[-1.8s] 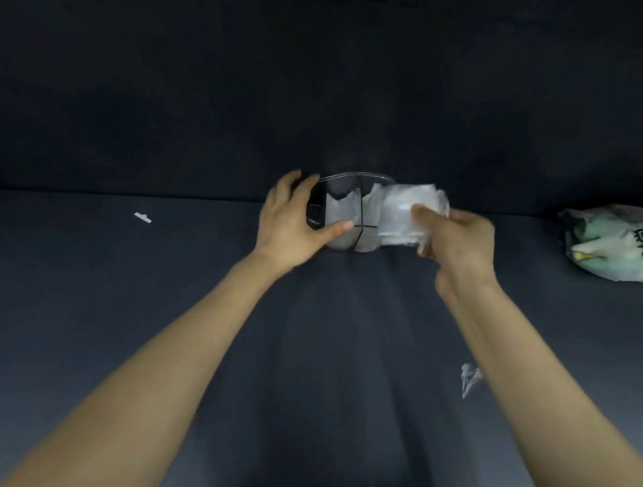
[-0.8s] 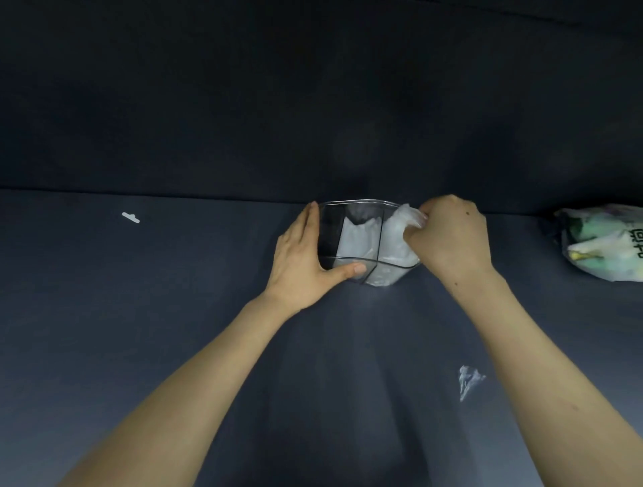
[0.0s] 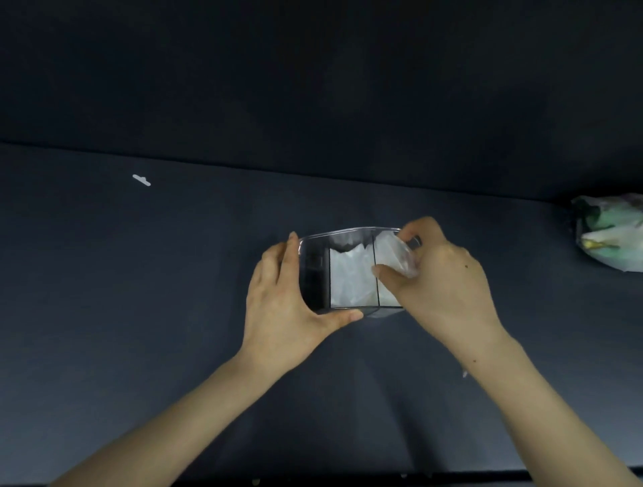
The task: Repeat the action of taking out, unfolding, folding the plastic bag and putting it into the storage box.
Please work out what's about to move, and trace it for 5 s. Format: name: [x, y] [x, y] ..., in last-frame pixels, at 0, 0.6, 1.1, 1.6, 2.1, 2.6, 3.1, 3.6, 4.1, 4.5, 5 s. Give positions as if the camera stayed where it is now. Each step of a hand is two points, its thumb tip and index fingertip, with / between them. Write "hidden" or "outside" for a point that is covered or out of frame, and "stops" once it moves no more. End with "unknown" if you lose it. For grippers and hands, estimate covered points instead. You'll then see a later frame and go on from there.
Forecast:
clear plastic storage box with dividers: [357, 270] [358, 276] [356, 276] [351, 278] [354, 277] [355, 258] [364, 228] stops
folded white plastic bag: [394, 261] [403, 269] [394, 278] [393, 276] [387, 277] [397, 256] [400, 227] stops
translucent plastic bag with handles: hidden hidden hidden hidden hidden hidden hidden outside outside outside [226, 407]
left hand: [363, 316]/[293, 225] [353, 322]/[301, 229] [346, 327]/[301, 233] [330, 324]/[298, 242] [334, 327]/[299, 239] [339, 304]/[300, 220] [305, 281]/[270, 219] [220, 352]/[210, 310] [219, 353]/[208, 310] [178, 392]/[239, 352] [194, 318]/[204, 341]
right hand: [380, 258]/[397, 232] [388, 268]/[391, 238] [379, 272]/[386, 270] [368, 288]/[366, 263] [363, 296]/[371, 266] [377, 271]/[371, 239] [367, 420]/[369, 400] outside/[290, 486] outside outside/[243, 464] [293, 353]/[316, 279]

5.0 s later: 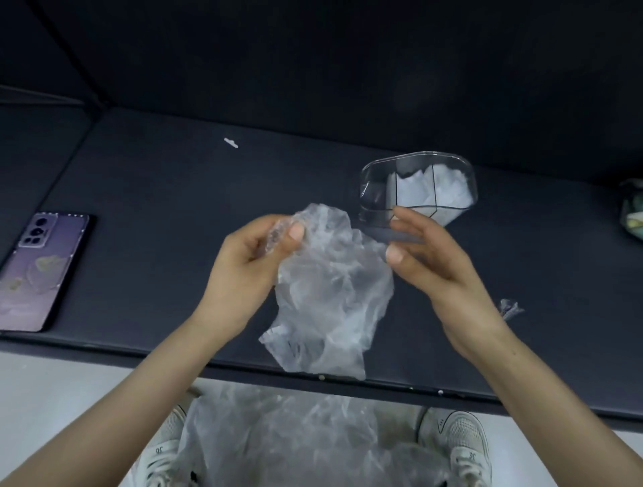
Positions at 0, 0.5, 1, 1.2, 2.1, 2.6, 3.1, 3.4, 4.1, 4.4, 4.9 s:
translucent plastic bag with handles: [328, 286] [325, 266] [315, 237] [313, 255] [364, 274] [360, 295] [346, 331] [333, 340] [271, 297] [264, 301] [254, 266]
left hand: [308, 223]/[312, 242] [256, 207]/[264, 230] [368, 268]/[342, 218] [309, 242]/[318, 240] [360, 264]/[340, 205] [360, 241]/[361, 242] [335, 235]/[336, 254] [368, 229]/[354, 231] [202, 169]/[211, 178] [260, 194]/[252, 217] [183, 159]/[178, 181]
right hand: [377, 252]/[390, 210] [400, 239]/[402, 241] [384, 211]/[386, 241] [396, 232]/[392, 238] [423, 204]/[415, 219] [394, 226]/[391, 240] [380, 224]/[377, 230] [361, 197]/[349, 231] [350, 314]/[350, 295] [346, 292]/[340, 288] [352, 297]/[351, 246]

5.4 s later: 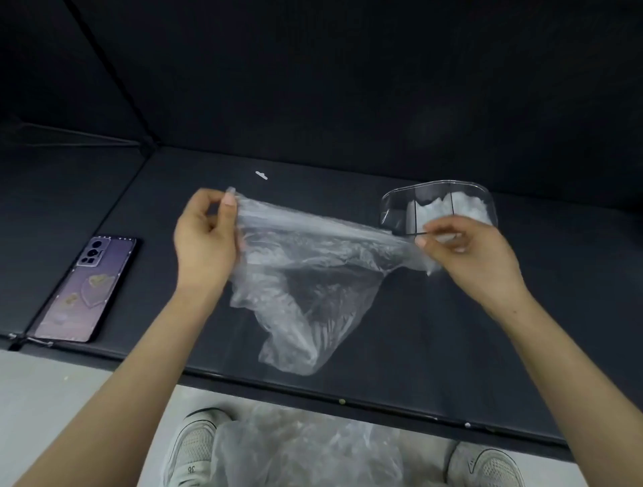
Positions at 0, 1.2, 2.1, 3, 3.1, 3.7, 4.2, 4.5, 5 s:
translucent plastic bag with handles: [311, 271] [327, 271] [329, 293] [316, 302] [315, 294] [310, 292] [319, 291] stops
left hand: [229, 192]/[236, 207] [249, 249]/[257, 256] [246, 282]/[245, 289] [220, 311]/[226, 326] [222, 306]/[229, 326] [248, 311]/[252, 293] [270, 316]/[271, 298] [271, 325]/[264, 296] [275, 315]/[267, 281]
right hand: [416, 237]/[419, 234] [372, 275]/[374, 241] [377, 256]/[383, 250] [308, 190]/[305, 195] [309, 181]/[308, 184] [328, 274]/[327, 251] [361, 290]/[363, 269] [390, 373]/[404, 370] [428, 371]/[427, 325]

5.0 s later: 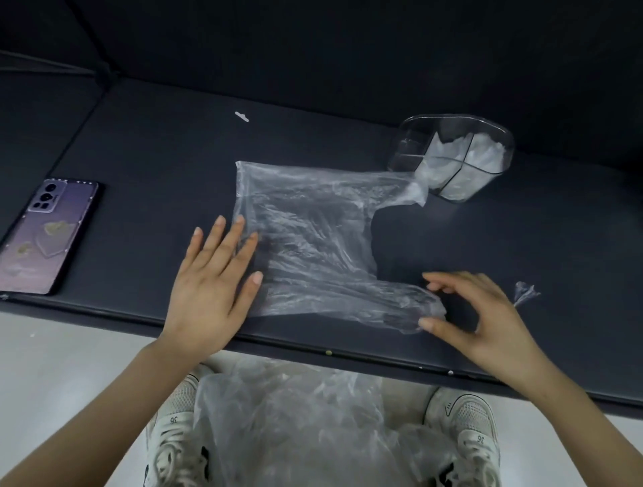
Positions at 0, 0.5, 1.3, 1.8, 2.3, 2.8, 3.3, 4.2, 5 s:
translucent plastic bag with handles: [311, 243] [310, 240] [301, 242] [300, 246] [305, 253] [299, 266] [308, 271] [308, 280] [296, 264]
left hand: [259, 266]/[250, 232] [287, 301]/[300, 264] [264, 299]/[287, 272] [264, 251]/[271, 252] [290, 279]/[281, 241] [250, 211]/[243, 197] [271, 245]/[256, 216] [285, 234]/[268, 200] [280, 292]/[277, 259]
right hand: [418, 322]/[419, 277] [419, 292]/[419, 268] [416, 295]/[405, 272] [343, 248]/[341, 228] [375, 256]/[385, 228] [323, 197]/[332, 185] [335, 206]/[341, 189] [315, 206]/[318, 186] [292, 301]/[302, 270]

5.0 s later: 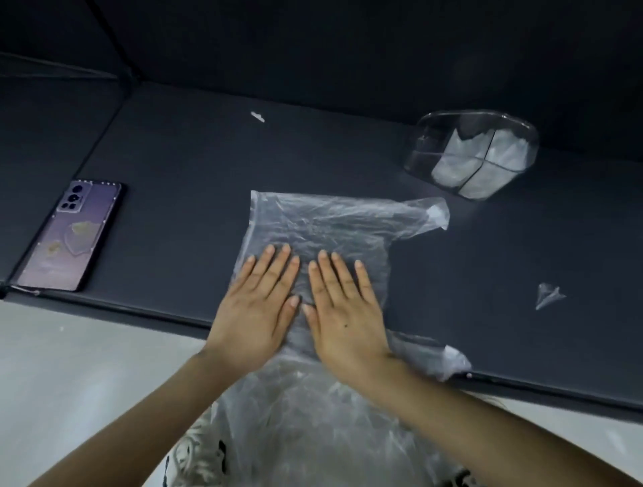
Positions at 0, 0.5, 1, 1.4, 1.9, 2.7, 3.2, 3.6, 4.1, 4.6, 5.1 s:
translucent plastic bag with handles: [311, 263] [321, 267] [325, 269] [330, 249] [341, 246] [354, 244] [354, 245] [345, 239] [344, 270] [341, 272] [352, 269]
left hand: [295, 291]/[292, 258] [301, 289]/[294, 246] [231, 249]/[276, 266] [269, 242]/[252, 218] [310, 235]/[302, 208] [316, 243]/[304, 198] [317, 244]/[304, 198] [317, 245]/[303, 195] [299, 263]/[298, 256] [275, 242]/[274, 252] [311, 253]/[304, 230]
right hand: [307, 300]/[317, 268] [318, 372]/[323, 329] [342, 298]/[343, 303] [346, 214]/[348, 218] [344, 208]/[347, 213] [433, 234]/[446, 207] [395, 250]/[401, 219] [368, 258]/[369, 269] [378, 258]/[374, 265] [377, 253]/[374, 255] [377, 246]/[374, 250]

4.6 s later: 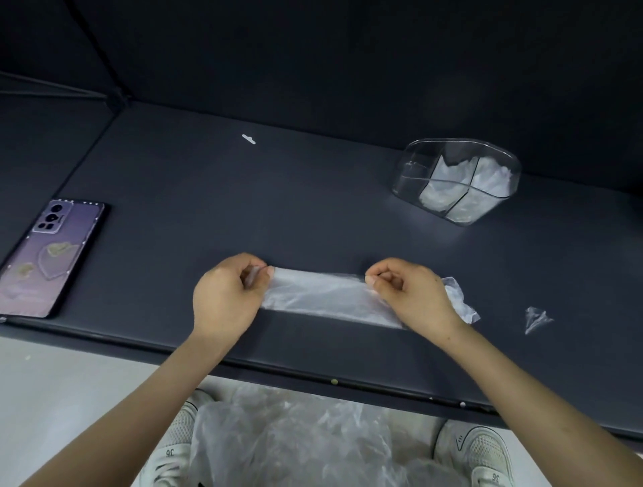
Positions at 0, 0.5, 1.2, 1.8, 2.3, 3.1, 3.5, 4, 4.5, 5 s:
translucent plastic bag with handles: [332, 296] [342, 294] [349, 297] [333, 295] [343, 301] [337, 278] [310, 254] [313, 292] [312, 292] [341, 314]
left hand: [264, 266]/[262, 275] [301, 278]/[294, 254] [320, 302]/[305, 262] [318, 302]/[307, 261] [313, 294]/[305, 248] [346, 282]/[331, 306] [344, 301]/[333, 317] [297, 256]/[292, 243] [280, 238]/[274, 228] [335, 306]/[330, 279]
right hand: [367, 277]/[365, 279] [368, 270]/[364, 274] [329, 294]/[326, 269] [341, 302]/[342, 270] [373, 291]/[385, 289] [386, 258]/[370, 260] [347, 273]/[348, 284] [340, 301]/[351, 311] [341, 296]/[351, 310] [378, 290]/[378, 280]

